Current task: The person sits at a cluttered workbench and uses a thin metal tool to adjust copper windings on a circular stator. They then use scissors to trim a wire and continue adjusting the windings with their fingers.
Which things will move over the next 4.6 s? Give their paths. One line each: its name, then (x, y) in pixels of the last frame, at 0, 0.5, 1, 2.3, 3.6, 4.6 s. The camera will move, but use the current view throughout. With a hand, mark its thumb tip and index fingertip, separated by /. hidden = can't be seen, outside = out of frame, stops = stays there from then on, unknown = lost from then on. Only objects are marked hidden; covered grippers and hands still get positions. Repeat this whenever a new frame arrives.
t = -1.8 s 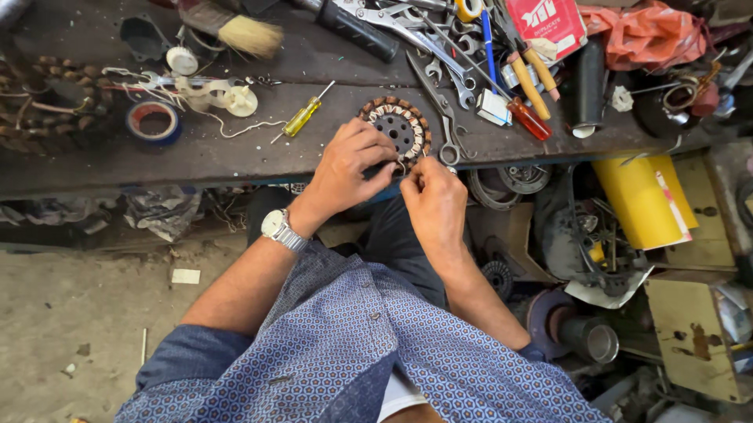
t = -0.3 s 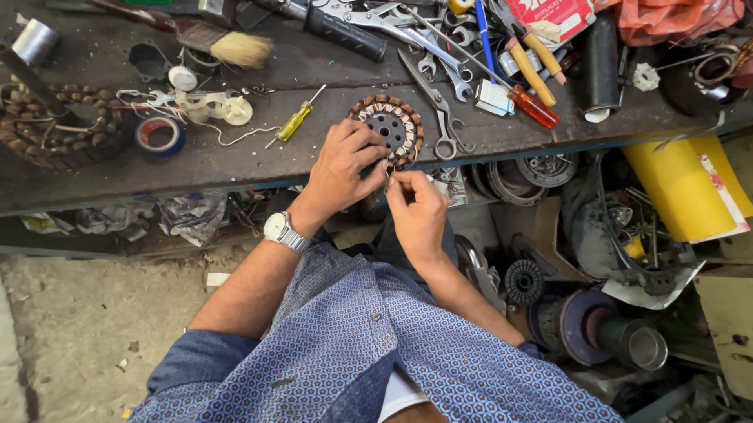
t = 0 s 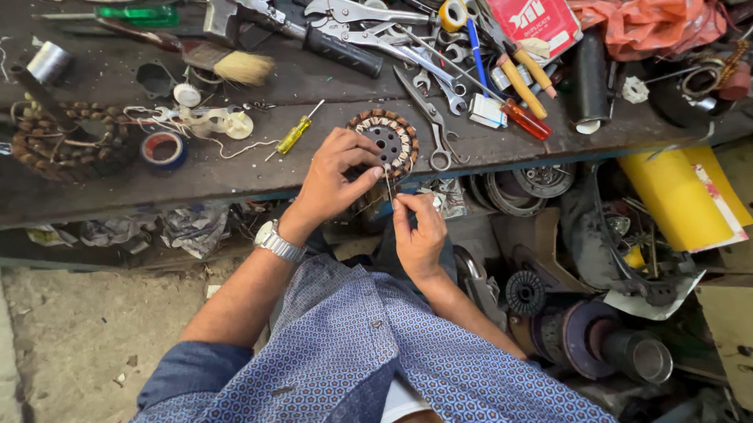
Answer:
circular stator with copper windings and lead wires: (381, 145) (386, 127) (379, 137) (376, 129) (382, 133) (376, 135)
left hand: (379, 173)/(377, 163) (389, 190)/(388, 185) (399, 220)/(402, 211) (380, 170)/(386, 157) (386, 191)/(392, 182) (386, 157)/(385, 154)
right hand: (396, 200)/(401, 196) (388, 210)/(394, 206) (393, 214)/(400, 206) (382, 216)/(383, 213) (389, 204)/(387, 201) (383, 196)/(382, 192)

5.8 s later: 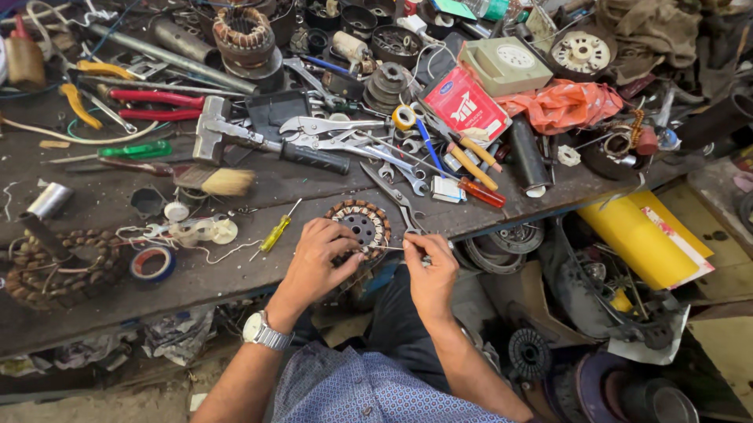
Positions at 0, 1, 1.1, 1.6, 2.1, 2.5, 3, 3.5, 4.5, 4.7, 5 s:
left hand: (362, 259)/(357, 250) (350, 259)/(350, 251) (347, 259)/(347, 251) (351, 263)/(355, 249) (352, 263)/(357, 252) (361, 270)/(366, 256) (358, 267)/(357, 258) stops
right hand: (406, 244)/(409, 237) (391, 252)/(390, 245) (389, 255)/(387, 248) (389, 260)/(389, 250) (384, 272)/(383, 258) (368, 289)/(366, 283) (386, 259)/(386, 252) (381, 266)/(384, 262) (383, 279)/(382, 270) stops

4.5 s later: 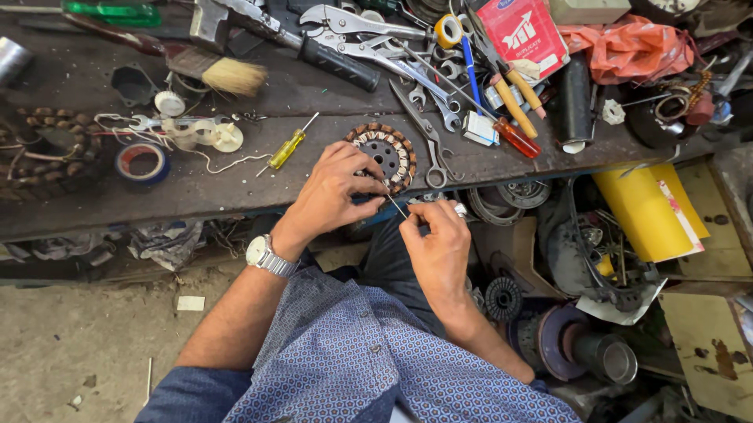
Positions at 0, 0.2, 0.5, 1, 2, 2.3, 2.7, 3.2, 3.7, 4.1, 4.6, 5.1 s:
circular stator with copper windings and lead wires: (379, 157) (380, 156) (380, 158) (380, 157) (378, 158) (377, 159) (379, 159) (380, 158) (379, 158) (378, 159) (378, 159) (393, 153)
left hand: (379, 206)/(383, 193) (380, 205)/(385, 191) (379, 205)/(384, 191) (381, 207)/(385, 192) (380, 204)/(388, 179) (381, 202)/(384, 181) (381, 202)/(381, 183) (380, 199)/(379, 183) (377, 188)/(389, 163) (374, 180)/(377, 172) (370, 173)/(374, 164) (385, 129)/(385, 122)
right hand: (411, 219)/(412, 209) (410, 218)/(412, 208) (410, 215)/(411, 206) (412, 209)/(412, 204) (410, 197)/(412, 190) (393, 199)/(396, 196) (392, 198)/(398, 194) (396, 201)/(397, 193) (386, 200)/(396, 182) (391, 194)/(397, 187) (396, 220)/(404, 199) (394, 260)/(396, 251)

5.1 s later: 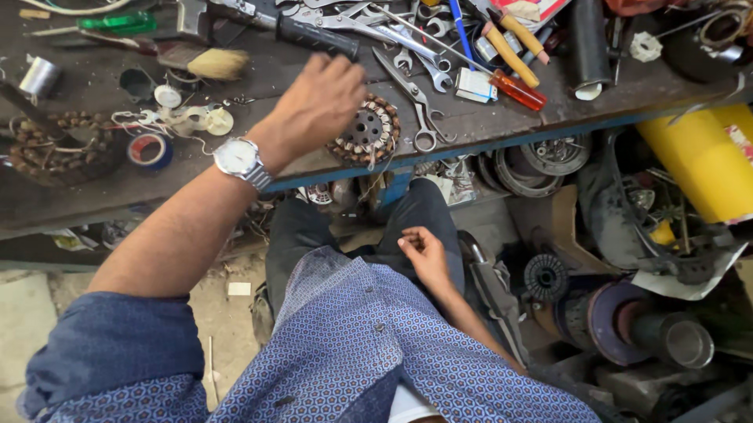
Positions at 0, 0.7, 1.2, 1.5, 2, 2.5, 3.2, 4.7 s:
circular stator with copper windings and lead wires: (364, 128) (351, 132) stops
left hand: (350, 104)/(350, 97) (356, 158)/(353, 148) (352, 157)/(342, 153) (353, 184)/(334, 172) (352, 208)/(344, 204) (349, 234)/(344, 229) (351, 254)/(347, 251) (351, 256)/(345, 254)
right hand: (401, 242)/(404, 233) (386, 239)/(390, 232) (387, 240)/(390, 234) (383, 230)/(384, 224) (352, 172)/(357, 151) (360, 174)/(361, 153) (371, 177)/(388, 170) (350, 182)/(358, 190)

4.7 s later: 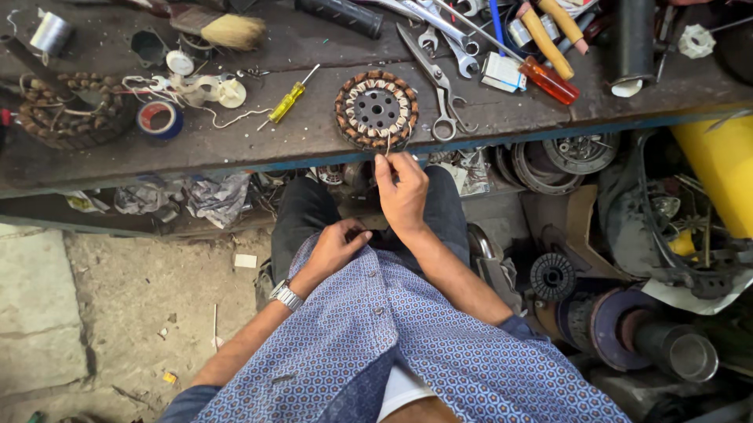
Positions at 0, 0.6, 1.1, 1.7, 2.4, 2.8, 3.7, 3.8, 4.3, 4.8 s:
large metal scissors: (435, 78) (435, 78) (435, 78) (447, 64) (456, 89) (460, 111) (418, 205) (421, 203) stops
left hand: (369, 235)/(363, 232) (381, 186)/(379, 164) (385, 167)/(389, 171) (388, 166)/(390, 176) (382, 172)/(387, 182) (383, 171)/(388, 184) (381, 172)/(376, 190) (382, 171)/(376, 188) (380, 174)/(376, 190) (379, 178)/(376, 190)
right hand: (377, 160)/(385, 168) (385, 184)/(390, 189) (394, 182)/(400, 182) (461, 122)/(466, 103) (462, 146)/(473, 129) (466, 158)/(483, 139) (421, 254)/(425, 228) (427, 255)/(433, 228) (434, 249)/(442, 225) (427, 238)/(436, 220)

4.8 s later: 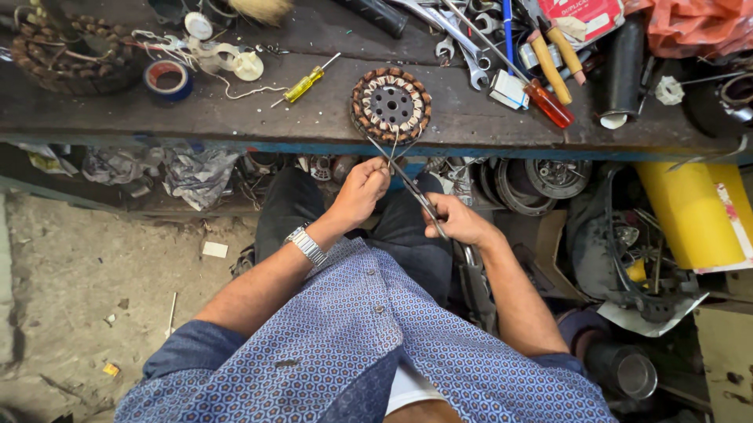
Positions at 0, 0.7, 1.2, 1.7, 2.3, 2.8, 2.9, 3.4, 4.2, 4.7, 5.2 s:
large metal scissors: (422, 201) (428, 207) (431, 210) (434, 199) (416, 187) (439, 189) (484, 182) (481, 106) (477, 98) stops
left hand: (385, 173)/(381, 183) (375, 172)/(370, 186) (381, 183)/(377, 190) (382, 183)/(375, 189) (383, 184)/(378, 188) (385, 187)/(379, 190) (386, 189)/(379, 193) (397, 199)/(385, 202) (405, 161)/(399, 162) (398, 143)/(403, 131) (396, 152)/(403, 137)
right hand: (423, 236)/(431, 220) (437, 253)/(453, 232) (438, 259)/(441, 234) (446, 242)/(445, 220) (432, 228)/(430, 207) (456, 238)/(457, 214) (493, 232)/(496, 209) (482, 155)/(506, 137) (412, 157)/(409, 148) (426, 125)/(430, 117) (430, 135)/(433, 129)

